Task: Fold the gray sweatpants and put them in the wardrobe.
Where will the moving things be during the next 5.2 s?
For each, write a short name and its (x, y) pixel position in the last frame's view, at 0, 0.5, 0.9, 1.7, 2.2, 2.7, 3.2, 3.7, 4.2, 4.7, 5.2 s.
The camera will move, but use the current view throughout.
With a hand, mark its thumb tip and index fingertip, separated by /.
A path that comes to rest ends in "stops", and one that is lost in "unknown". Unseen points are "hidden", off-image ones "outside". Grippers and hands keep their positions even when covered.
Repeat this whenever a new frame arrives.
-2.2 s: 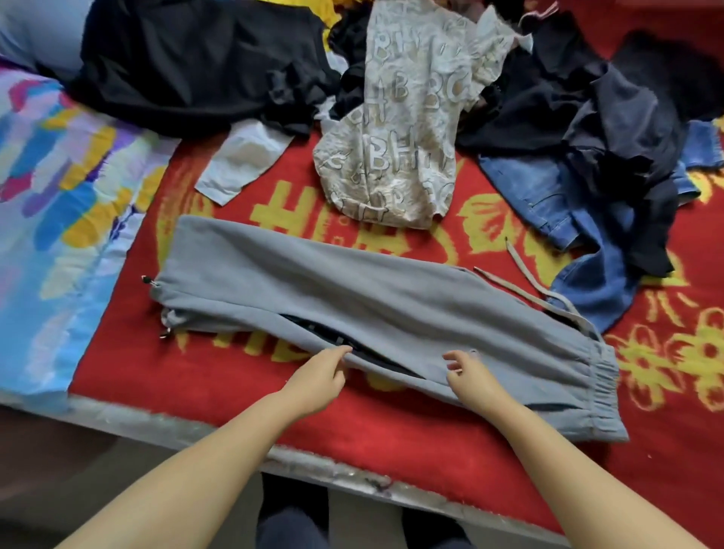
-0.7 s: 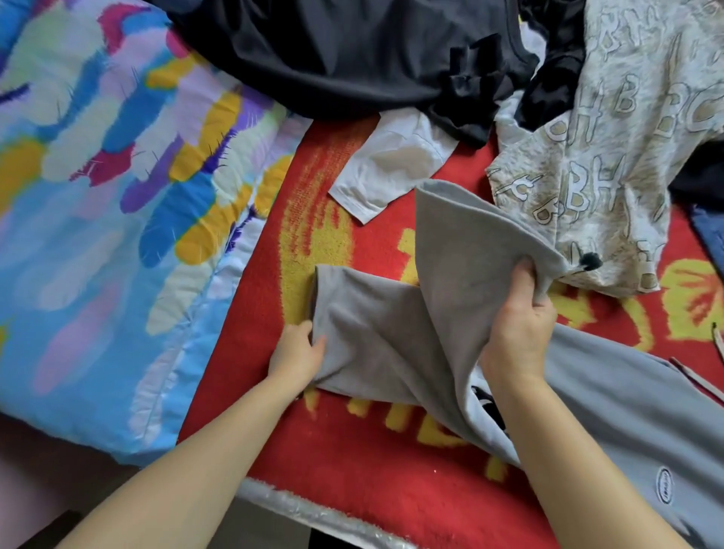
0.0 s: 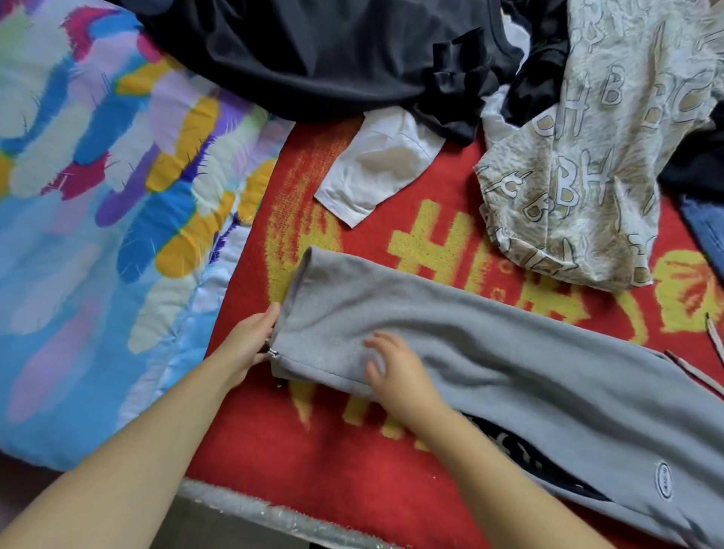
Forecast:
gray sweatpants: (532, 379) (522, 368) (531, 397) (568, 425) (630, 436) (622, 437) (520, 433) (584, 420) (689, 470) (668, 457) (668, 463)
left hand: (279, 303)/(289, 320) (310, 265)/(311, 263) (274, 355)/(270, 353) (404, 386)/(400, 323) (437, 385)/(431, 350) (387, 431)/(391, 403) (376, 436)/(379, 423) (413, 363)/(390, 340) (540, 424)/(535, 374) (576, 474)/(566, 420) (576, 378)/(560, 365)
right hand: (368, 357)/(364, 336) (379, 317)/(393, 275) (400, 386)/(408, 344) (419, 313)/(399, 305) (539, 373)/(567, 349) (484, 369)/(463, 349) (435, 289)/(439, 293) (436, 398)/(446, 351) (538, 392)/(539, 348) (661, 441)/(700, 416) (569, 503)/(566, 454)

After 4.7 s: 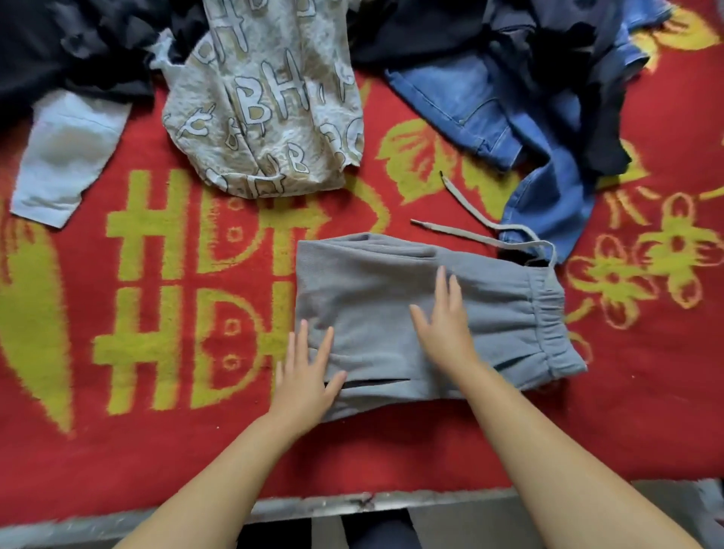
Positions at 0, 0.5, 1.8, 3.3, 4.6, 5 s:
gray sweatpants: (413, 317) (422, 323) (389, 329) (420, 317) (520, 306) (502, 325)
left hand: (343, 368)/(327, 323) (326, 281)/(317, 275) (314, 381)/(305, 387) (322, 394)/(315, 350) (507, 252)/(481, 215) (489, 277)/(467, 278)
right hand: (410, 305)/(440, 268) (326, 396)/(323, 354) (305, 243)/(316, 245) (426, 361)/(427, 326) (528, 335)/(561, 299) (548, 349)/(598, 364)

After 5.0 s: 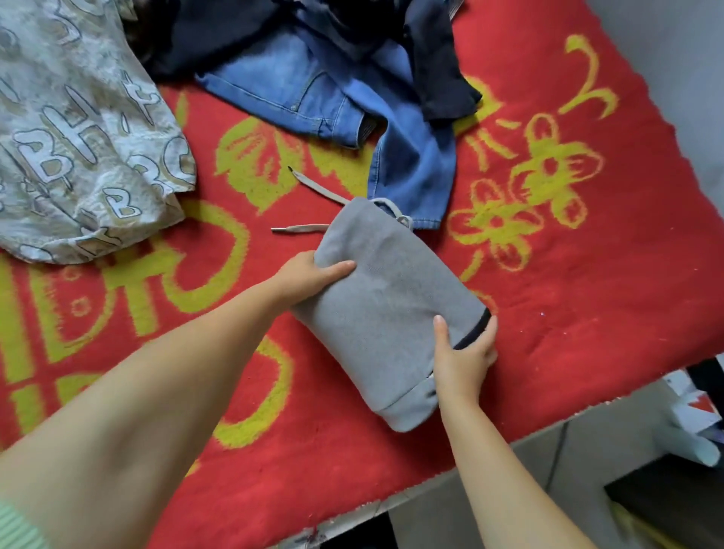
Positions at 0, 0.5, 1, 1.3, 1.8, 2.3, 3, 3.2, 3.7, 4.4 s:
gray sweatpants: (387, 308) (216, 352) (248, 328) (227, 323) outside hidden outside outside outside outside
left hand: (356, 265)/(342, 270) (185, 357)/(134, 325) (254, 387)/(259, 334) (230, 353)/(243, 324) outside outside outside outside outside outside
right hand: (436, 317)/(493, 314) (298, 341)/(286, 278) (321, 369)/(291, 319) (313, 349)/(289, 320) outside/(37, 488) outside outside outside outside outside

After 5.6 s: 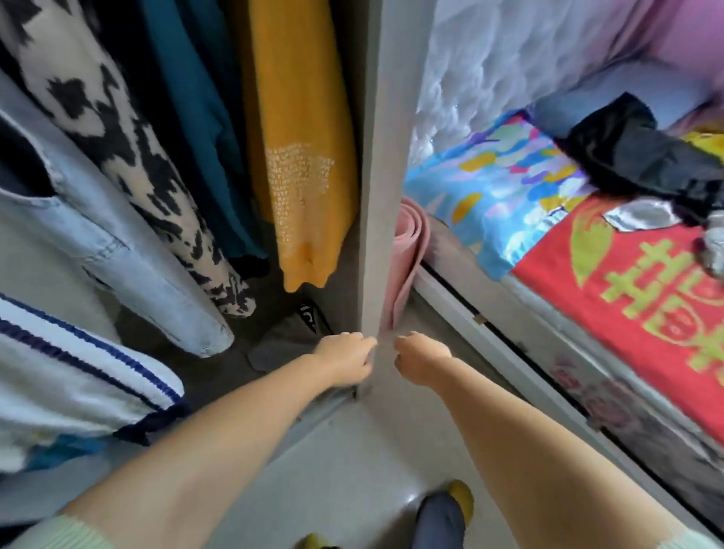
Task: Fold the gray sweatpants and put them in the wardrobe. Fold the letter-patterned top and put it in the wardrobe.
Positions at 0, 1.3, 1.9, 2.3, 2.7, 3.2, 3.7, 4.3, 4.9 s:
beige letter-patterned top: (715, 243) (715, 243) (715, 243) (715, 243) outside outside outside (715, 399) outside
left hand: (370, 358)/(372, 341) outside outside outside outside outside outside outside outside
right hand: (404, 353)/(398, 350) outside outside outside outside outside outside outside outside

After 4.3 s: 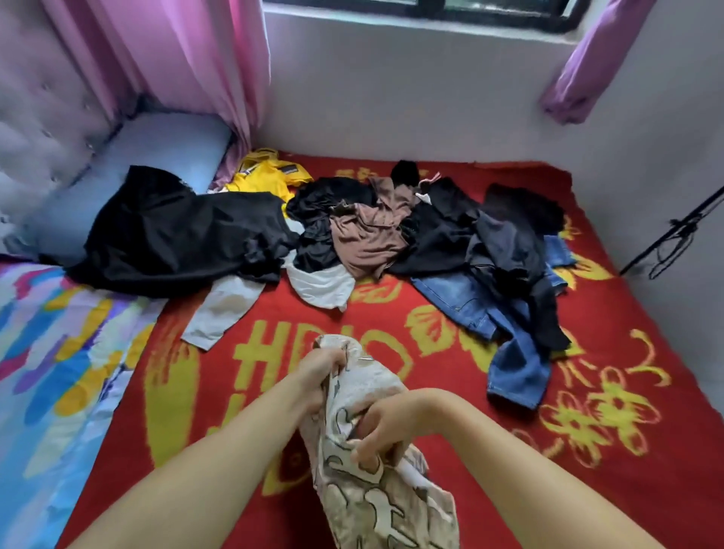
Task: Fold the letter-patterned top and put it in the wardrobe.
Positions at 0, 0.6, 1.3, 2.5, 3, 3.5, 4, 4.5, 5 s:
beige letter-patterned top: (373, 453) (392, 340) (372, 339) (366, 320) (368, 353) (370, 386) (357, 331) (368, 273) (363, 287)
left hand: (343, 371)/(338, 365) (360, 338)/(367, 345) (369, 320)/(393, 309) (311, 240)/(308, 253) unknown
right hand: (347, 453)/(364, 458) (408, 337)/(392, 337) (419, 294)/(410, 273) (483, 199)/(460, 196) unknown

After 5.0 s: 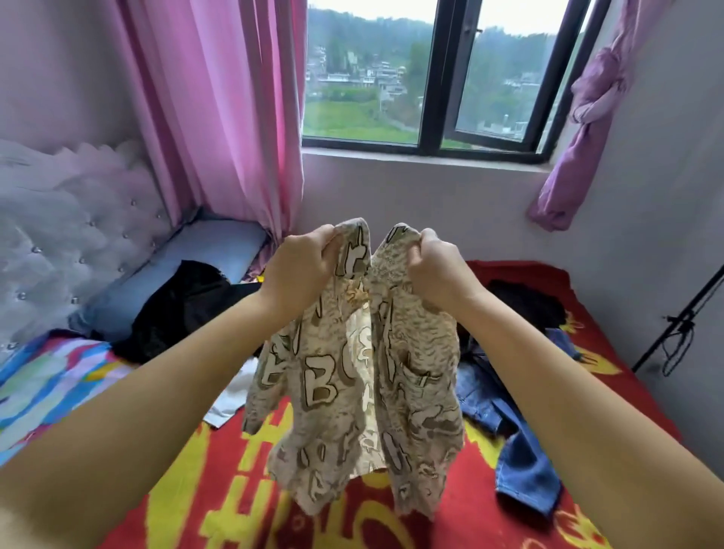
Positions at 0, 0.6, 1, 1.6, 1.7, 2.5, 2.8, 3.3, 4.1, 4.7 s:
beige letter-patterned top: (362, 368) (372, 365) (368, 385) (347, 345) (342, 338) (355, 358) (346, 317) (367, 350) (351, 471) (343, 431)
left hand: (343, 232)/(336, 236) (374, 251)/(359, 195) (373, 273)/(383, 264) (348, 230)/(359, 211) (338, 220)/(350, 201) (304, 237)/(313, 224) (294, 149)/(289, 144) (307, 365)/(305, 368) outside (342, 447)/(332, 423)
right hand: (414, 239)/(414, 251) (397, 244)/(373, 226) (387, 307)/(379, 291) (408, 346)/(416, 320) (408, 346)/(405, 320) (445, 304)/(451, 316) (449, 279)/(449, 290) (449, 331)/(443, 324) (359, 470)/(351, 441) (376, 454)/(377, 453)

